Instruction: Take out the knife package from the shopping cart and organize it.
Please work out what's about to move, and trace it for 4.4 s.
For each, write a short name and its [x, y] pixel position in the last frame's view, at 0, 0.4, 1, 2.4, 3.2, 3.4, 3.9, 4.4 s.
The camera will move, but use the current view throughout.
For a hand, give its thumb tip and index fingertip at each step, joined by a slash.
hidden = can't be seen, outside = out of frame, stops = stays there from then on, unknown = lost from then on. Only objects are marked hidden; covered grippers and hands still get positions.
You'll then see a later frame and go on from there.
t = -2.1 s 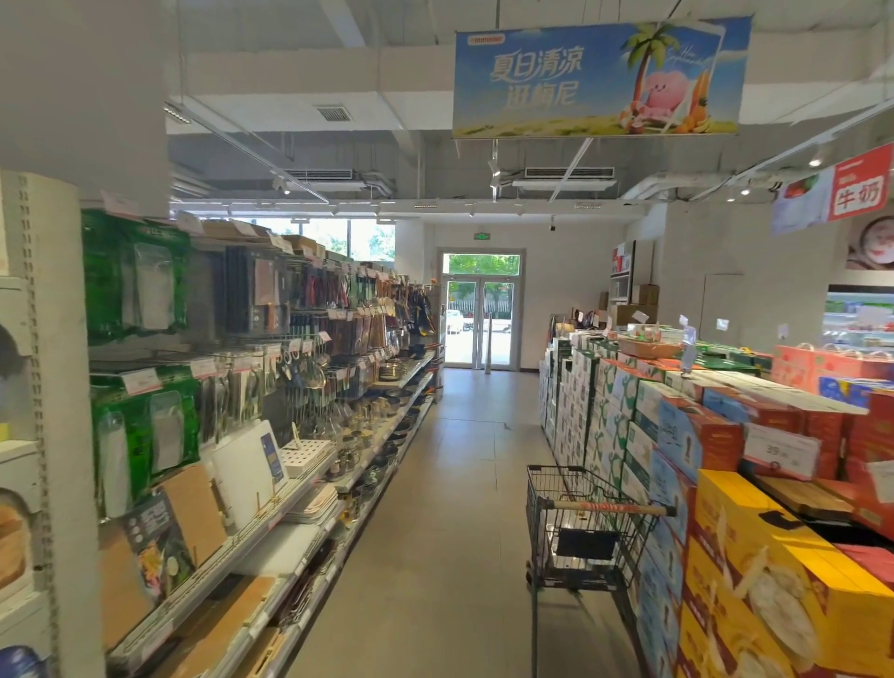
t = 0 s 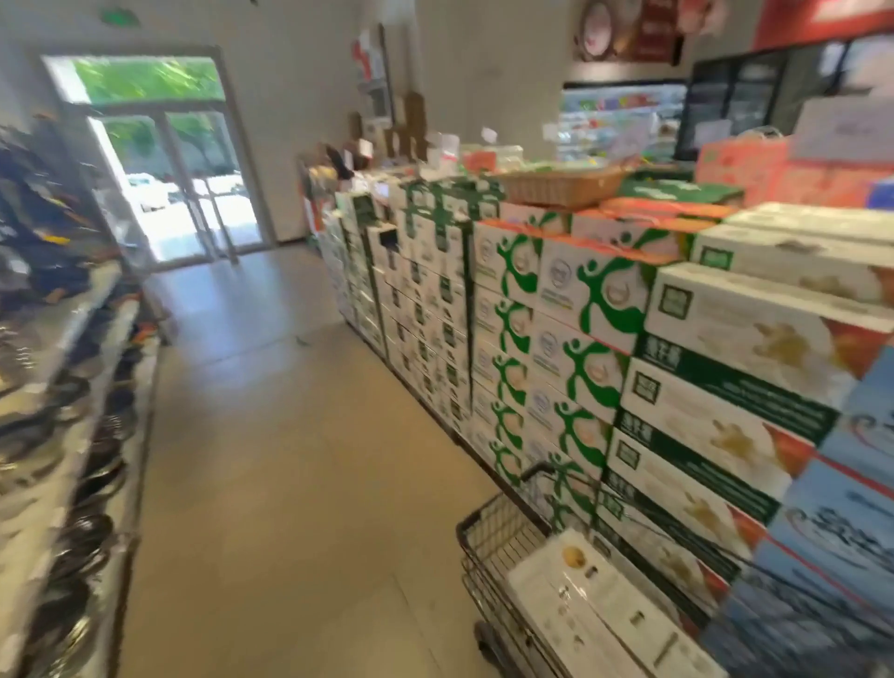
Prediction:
black cleaver package with gold seal: hidden hidden hidden hidden outside outside [537, 655] [565, 626]
white package with wooden-handled knife: [566, 622] [566, 622] [566, 622] [561, 623] [577, 624] [583, 632] stops

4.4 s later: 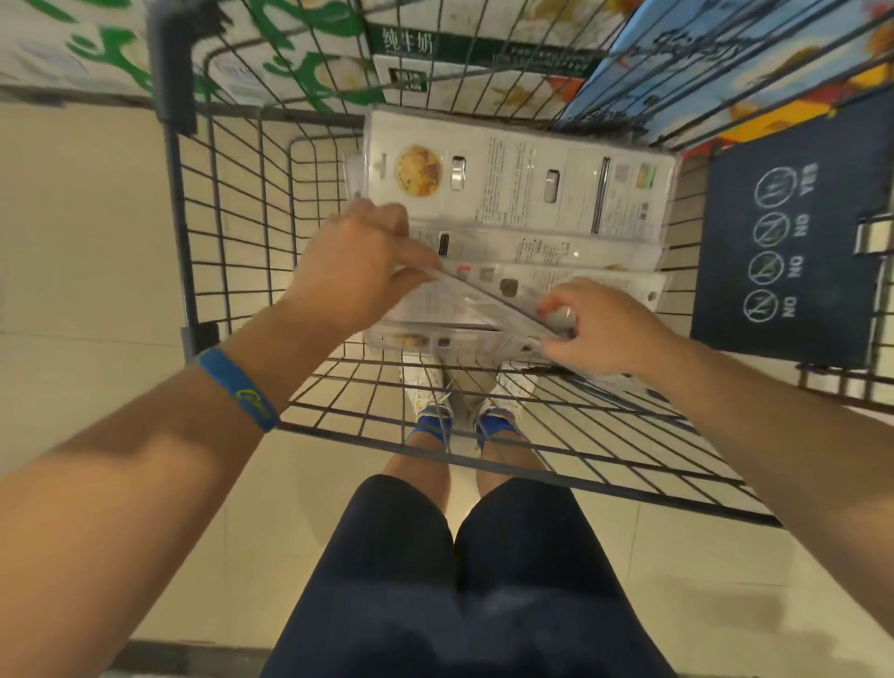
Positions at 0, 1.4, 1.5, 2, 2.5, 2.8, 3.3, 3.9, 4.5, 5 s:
black cleaver package with gold seal: [496, 305] [491, 347] [486, 346] [530, 310] [475, 254] [419, 237] [414, 260] [529, 117] [490, 58] outside
white package with wooden-handled knife: [559, 287] [559, 287] [559, 287] [508, 266] hidden hidden hidden [530, 356] stops
dark folding cart child seat: [789, 238] [789, 238] [789, 238] [789, 238] [789, 238] [789, 238] [789, 238] [883, 263] hidden hidden
left hand: [436, 274]/[434, 262] [429, 338]/[431, 320] [434, 336]/[435, 327] [424, 221]/[418, 240] [462, 187]/[481, 224] [463, 277]/[471, 255] [436, 313]/[441, 289] [688, 167]/[676, 164] [850, 104]/[768, 110] unknown
right hand: [540, 347]/[534, 316] [528, 365]/[532, 350] [534, 352]/[531, 340] [549, 288]/[554, 287] [532, 290]/[523, 257] [524, 274]/[539, 243] [603, 243]/[615, 254] outside outside unknown

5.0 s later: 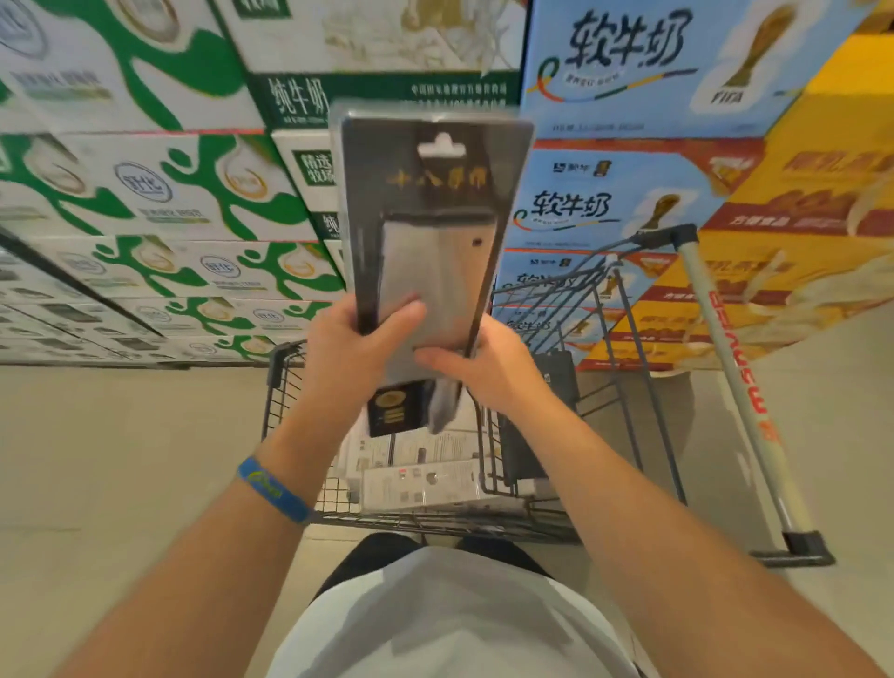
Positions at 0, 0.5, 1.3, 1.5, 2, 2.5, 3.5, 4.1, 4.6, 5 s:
black cleaver package with gold seal: [426, 266] [587, 239] [524, 389] [530, 394] stops
black cleaver package with gold seal: hidden hidden hidden hidden hidden hidden [427, 475] [433, 485] [410, 454] [410, 426]
white package with wooden-handled knife: [423, 484] [423, 484] [423, 484] [423, 484] [433, 475] [420, 432] [422, 368] [424, 393] stops
dark folding cart child seat: [538, 412] [542, 418] [496, 411] stops
left hand: [416, 304]/[414, 303] [499, 433]/[497, 421] [364, 446]/[375, 448] [345, 466]/[350, 471] [375, 501]/[391, 467] [381, 433]/[380, 435] [358, 450]/[348, 450] [364, 463]/[351, 465] [356, 429]/[345, 432] [341, 445]/[352, 444]
right hand: [414, 347]/[430, 317] [578, 285]/[606, 294] [503, 351]/[497, 361] [387, 390]/[385, 411] [446, 471]/[449, 466] [447, 446]/[467, 436] [410, 383]/[413, 388] [417, 444]/[416, 436] [401, 396]/[382, 422] [410, 412]/[393, 415]

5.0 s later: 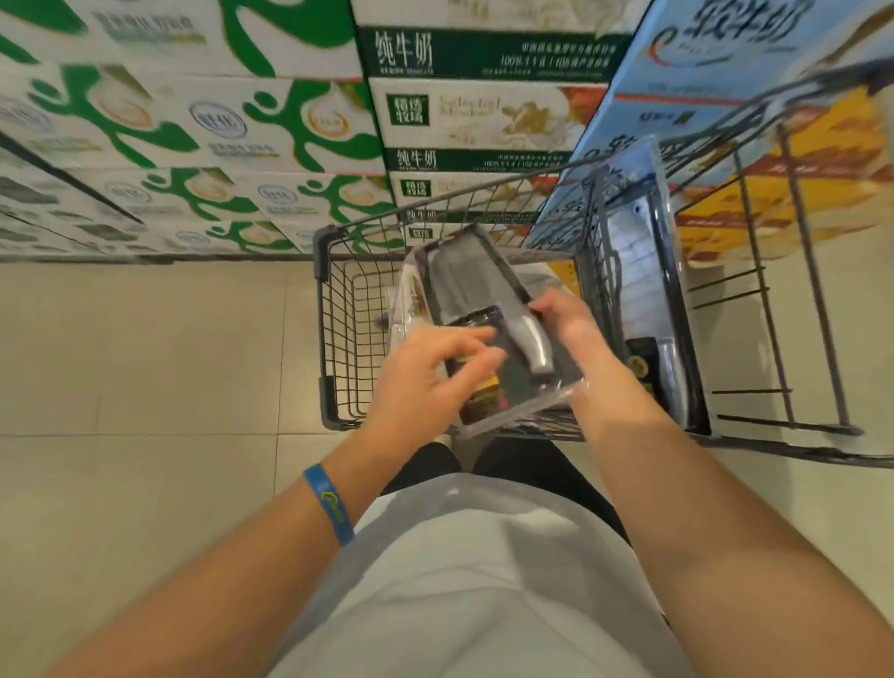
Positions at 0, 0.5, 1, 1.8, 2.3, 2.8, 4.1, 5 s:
black cleaver package with gold seal: [492, 324] [487, 305] [831, 116] [613, 263] [638, 303] stops
black cleaver package with gold characters: hidden hidden hidden hidden hidden [463, 346] [450, 264] [320, 360]
dark folding cart child seat: [594, 287] [596, 306] [599, 326] [591, 315] stops
left hand: [494, 354]/[492, 351] [467, 282]/[466, 282] [639, 315]/[607, 306] [583, 324]/[584, 316] [415, 369]/[417, 373] [415, 359]/[409, 376] [387, 301]/[376, 314] [355, 356]/[347, 351]
right hand: [525, 310]/[509, 314] [540, 316]/[521, 292] [858, 204]/[884, 183] [661, 274]/[653, 286] [465, 377]/[470, 399] [473, 377]/[485, 393] [485, 271]/[473, 280] [488, 386]/[485, 397]

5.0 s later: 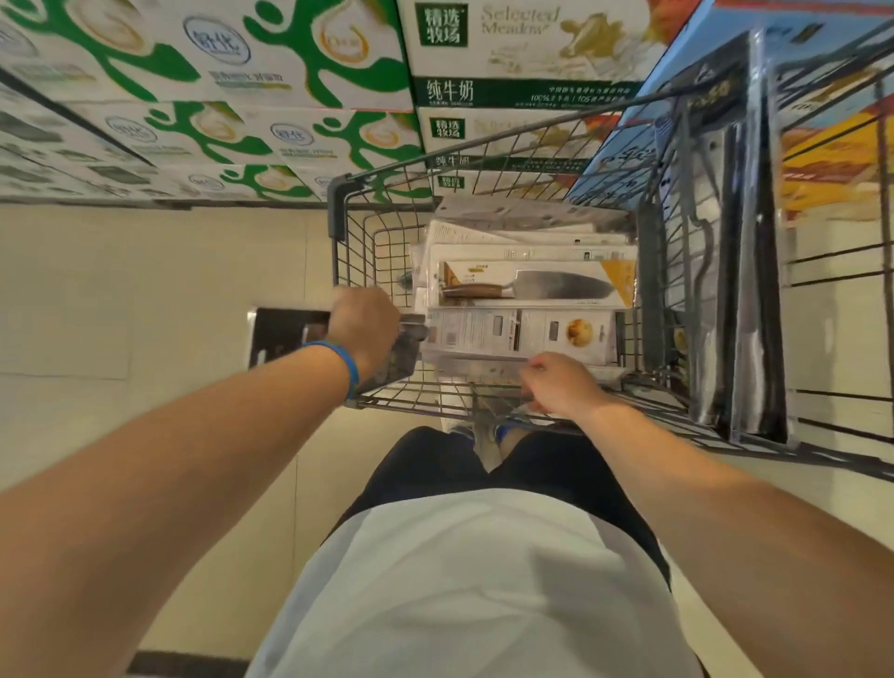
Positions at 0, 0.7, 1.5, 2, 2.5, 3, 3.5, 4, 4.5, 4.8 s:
black cleaver package with gold characters: hidden [531, 334] [524, 334] [491, 292] [565, 199] [540, 204] [641, 97] [445, 319] [353, 335] [371, 334]
left hand: [373, 329]/[365, 323] [407, 345]/[405, 320] [427, 355]/[434, 344] [440, 366]/[436, 365] [458, 306]/[471, 359] [480, 206]/[498, 205] outside/[595, 124] [454, 237]/[427, 229] [326, 345]/[320, 321] [336, 319]/[333, 250]
right hand: [521, 368]/[517, 379] [492, 352]/[483, 323] [487, 354]/[480, 300] [520, 308]/[505, 309] [566, 242]/[562, 221] [630, 275]/[576, 270] [586, 211]/[632, 133] [459, 320]/[480, 302] [470, 363]/[485, 369] [522, 382]/[528, 398]

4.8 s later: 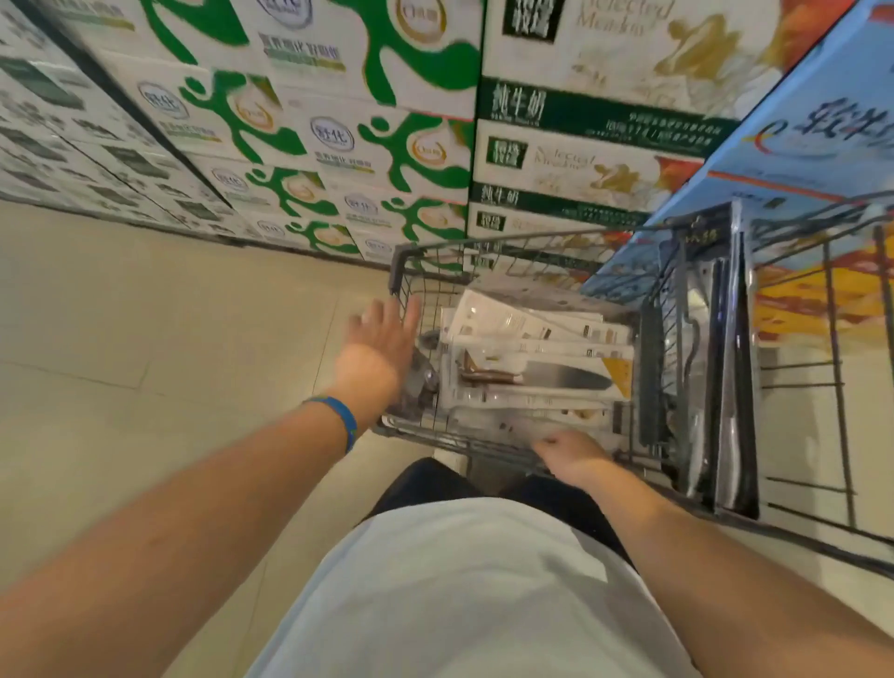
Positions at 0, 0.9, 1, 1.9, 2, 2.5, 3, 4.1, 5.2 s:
white package with wooden-handled knife: [542, 373] [539, 370] [538, 368] [536, 366] [538, 368] [552, 315] [542, 302] hidden hidden
black cleaver package with gold characters: [412, 375] [397, 386] stops
black cleaver package with gold seal: hidden hidden hidden hidden hidden [526, 347] [523, 376] [523, 301] outside
left hand: [390, 355]/[399, 300] [479, 394]/[471, 390] [485, 374]/[478, 373] [490, 372]/[494, 374] [487, 373]/[490, 375] [485, 380]/[489, 380] [486, 382]/[494, 387] [486, 332]/[495, 345] [697, 389]/[664, 360]
right hand: [534, 438]/[536, 455] [538, 367]/[528, 388] [538, 368]/[527, 389] [538, 354]/[529, 377] [537, 355]/[530, 377] [568, 311]/[557, 317] [546, 357]/[546, 361] [557, 330]/[542, 316] outside

